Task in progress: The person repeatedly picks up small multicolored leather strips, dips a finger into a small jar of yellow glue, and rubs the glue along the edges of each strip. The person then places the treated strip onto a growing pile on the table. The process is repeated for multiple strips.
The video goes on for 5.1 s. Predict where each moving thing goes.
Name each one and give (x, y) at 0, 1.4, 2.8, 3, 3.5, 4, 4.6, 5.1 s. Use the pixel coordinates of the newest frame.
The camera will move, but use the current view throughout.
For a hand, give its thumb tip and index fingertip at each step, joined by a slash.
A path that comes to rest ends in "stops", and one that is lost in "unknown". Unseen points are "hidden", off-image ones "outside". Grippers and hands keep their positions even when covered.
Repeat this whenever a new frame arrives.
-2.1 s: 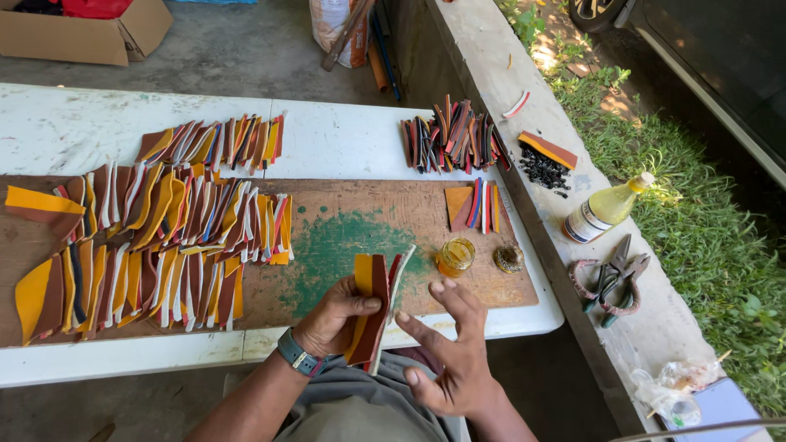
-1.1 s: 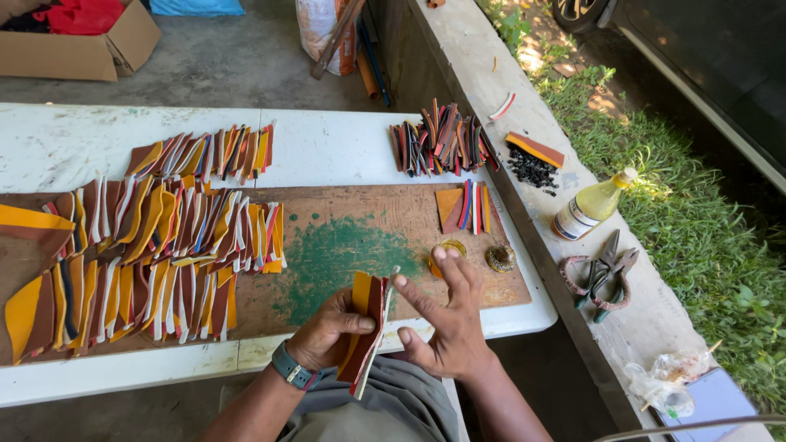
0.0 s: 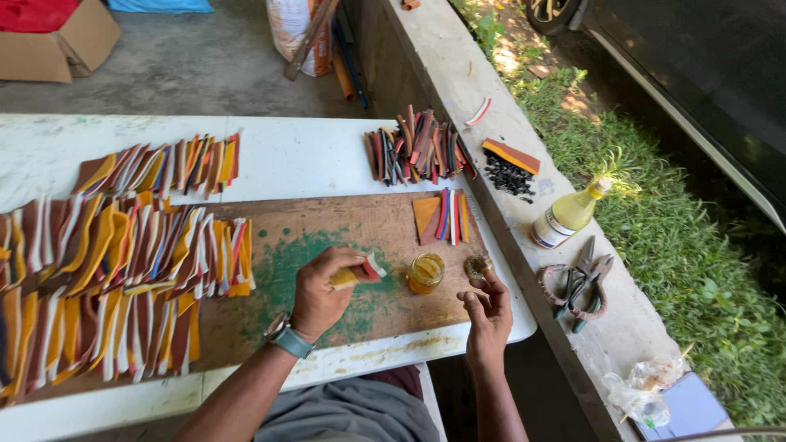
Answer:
yellow and brown leather strip with white edge: (360, 273) (423, 221) stops
wide yellow and brown leather strip with red edge: outside outside outside outside outside outside (251, 294) (319, 299)
left hand: (358, 273)/(358, 259) (398, 231)/(434, 230) outside outside outside outside (256, 304)/(252, 296) (325, 302)/(319, 281)
right hand: (469, 295)/(485, 273) (482, 287)/(492, 270) (339, 310)/(349, 271) (340, 310)/(351, 271) (340, 309)/(349, 273) (340, 311)/(348, 275) (314, 309)/(339, 263) (335, 306)/(356, 267)

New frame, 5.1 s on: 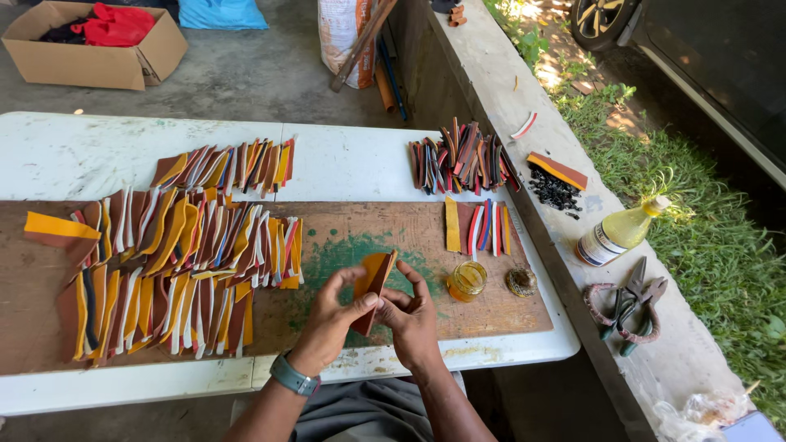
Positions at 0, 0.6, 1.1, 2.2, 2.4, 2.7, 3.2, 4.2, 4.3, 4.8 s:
wide yellow and brown leather strip with red edge: (372, 289) (368, 302) (369, 308) (360, 293) (361, 292) (362, 296) (391, 296) (385, 300) (387, 299) (392, 324)
left hand: (371, 295)/(365, 276) (369, 301)/(365, 272) (379, 301)/(369, 280) (368, 290)/(363, 274) (369, 291)/(364, 276) (371, 298)/(365, 279) (371, 303)/(375, 300) (398, 308)/(404, 294) (396, 300)/(403, 282) (397, 318)/(405, 299)
right hand: (379, 300)/(399, 266) (388, 309)/(404, 270) (396, 316)/(414, 267) (396, 332)/(419, 289) (393, 331)/(414, 290) (463, 303)/(480, 260) (461, 307)/(464, 276) (477, 314)/(478, 269) (478, 319)/(479, 277) (446, 355)/(431, 296)

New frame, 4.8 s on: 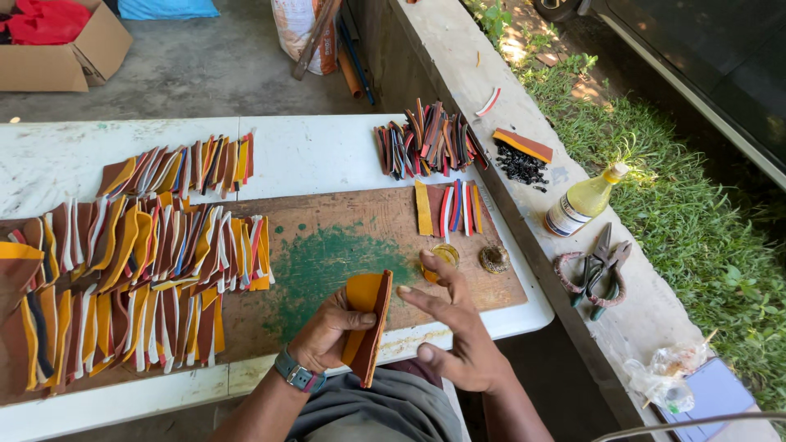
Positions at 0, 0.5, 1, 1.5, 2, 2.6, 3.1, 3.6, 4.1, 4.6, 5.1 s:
wide yellow and brown leather strip with red edge: (367, 323) (365, 327) (361, 320) (354, 317) (360, 314) (359, 318) (349, 318) (364, 321) (365, 312) (357, 326) (349, 313)
left hand: (371, 316)/(379, 296) (368, 318)/(376, 299) (366, 314)/(373, 295) (361, 314)/(368, 296) (364, 308)/(370, 293) (364, 310)/(371, 294) (354, 312)/(360, 297) (370, 316)/(373, 297) (370, 307)/(375, 292) (362, 318)/(369, 299) (353, 310)/(357, 294)
right hand: (420, 353)/(403, 292) (403, 343)/(394, 291) (388, 362)/(386, 307) (432, 291)/(431, 265) (450, 276)/(451, 264) (392, 370)/(377, 316) (440, 304)/(444, 266) (451, 291)/(447, 265) (439, 371)/(422, 320) (390, 343)/(389, 286) (384, 389)/(371, 331)

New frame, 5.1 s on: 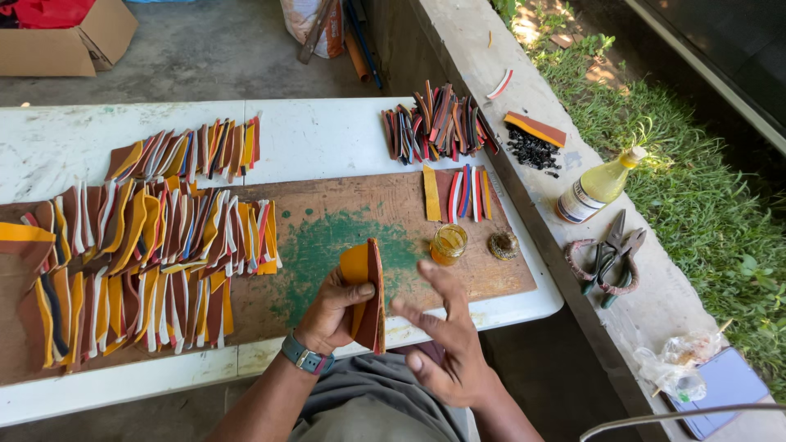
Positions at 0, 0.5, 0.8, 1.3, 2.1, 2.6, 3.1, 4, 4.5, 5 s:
wide yellow and brown leather strip with red edge: (366, 292) (358, 279) (357, 271) (361, 271) (377, 271) (375, 277) (369, 272) stops
left hand: (370, 288)/(374, 274) (373, 284)/(371, 263) (374, 291)/(372, 265) (373, 290)/(373, 265) (382, 291)/(390, 270) (382, 296)/(387, 274) (378, 290)/(382, 270) stops
right hand: (403, 361)/(389, 306) (391, 313)/(425, 256) (409, 302)/(435, 246) (456, 275)/(453, 246) (430, 356)/(413, 303) (412, 354)/(401, 298) (401, 356)/(399, 304) (463, 260)/(461, 249) (415, 354)/(407, 304) (453, 270)/(454, 242)

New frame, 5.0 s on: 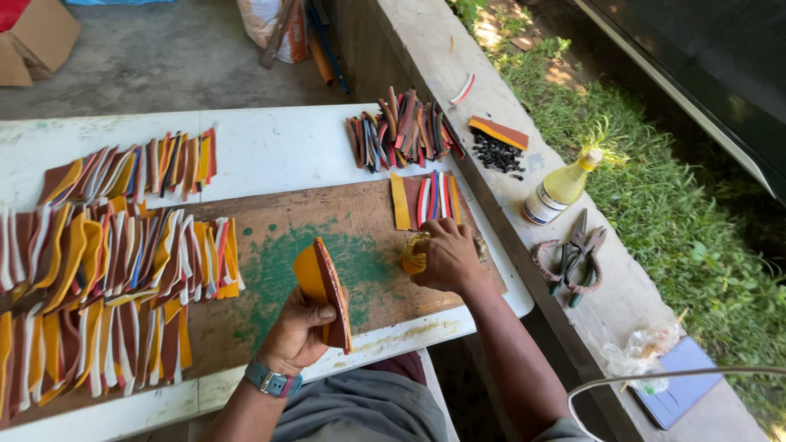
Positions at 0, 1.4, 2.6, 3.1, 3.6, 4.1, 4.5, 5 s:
wide yellow and brown leather strip with red edge: (324, 291) (334, 289) (325, 308) (318, 300) (326, 323) (330, 337) (322, 276) (372, 240)
left hand: (329, 311)/(333, 289) (341, 309)/(343, 286) (329, 332)/(337, 307) (324, 321)/(330, 297) (327, 341)/(340, 314) (333, 353)/(343, 321) (329, 284)/(330, 276) (360, 233)/(376, 227)
right hand: (415, 282)/(416, 252) (392, 388)/(377, 325) (356, 395)/(350, 339) outside/(369, 396) (363, 385)/(363, 317) (366, 369)/(357, 300) (482, 272)/(489, 236) (499, 266)/(495, 246)

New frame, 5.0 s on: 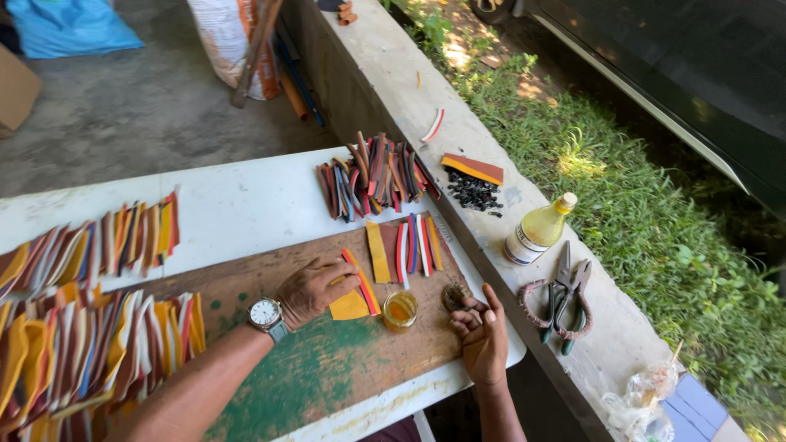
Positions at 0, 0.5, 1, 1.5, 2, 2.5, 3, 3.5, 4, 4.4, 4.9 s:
wide yellow and brown leather strip with red edge: (354, 290) (382, 266) (380, 262) (377, 250) stops
brown and yellow leather strip with dark blue band: outside outside outside outside outside outside outside (301, 384) (289, 376) (328, 377) (328, 386)
left hand: (339, 287)/(356, 279) (375, 261)/(387, 258) (357, 259)/(382, 248) (262, 430)/(263, 404) outside outside outside (300, 392)/(295, 366) (299, 359)/(301, 342) (305, 384)/(312, 376) (304, 387)/(315, 377)
right hand: (492, 312)/(486, 286) (494, 316)/(487, 292) (484, 320)/(488, 293) (424, 344)/(423, 317) (341, 354)/(346, 317) (338, 351)/(343, 314) (323, 370)/(331, 327) (316, 376)/(349, 312) (328, 385)/(351, 319) (407, 345)/(401, 310) (398, 345)/(396, 312)

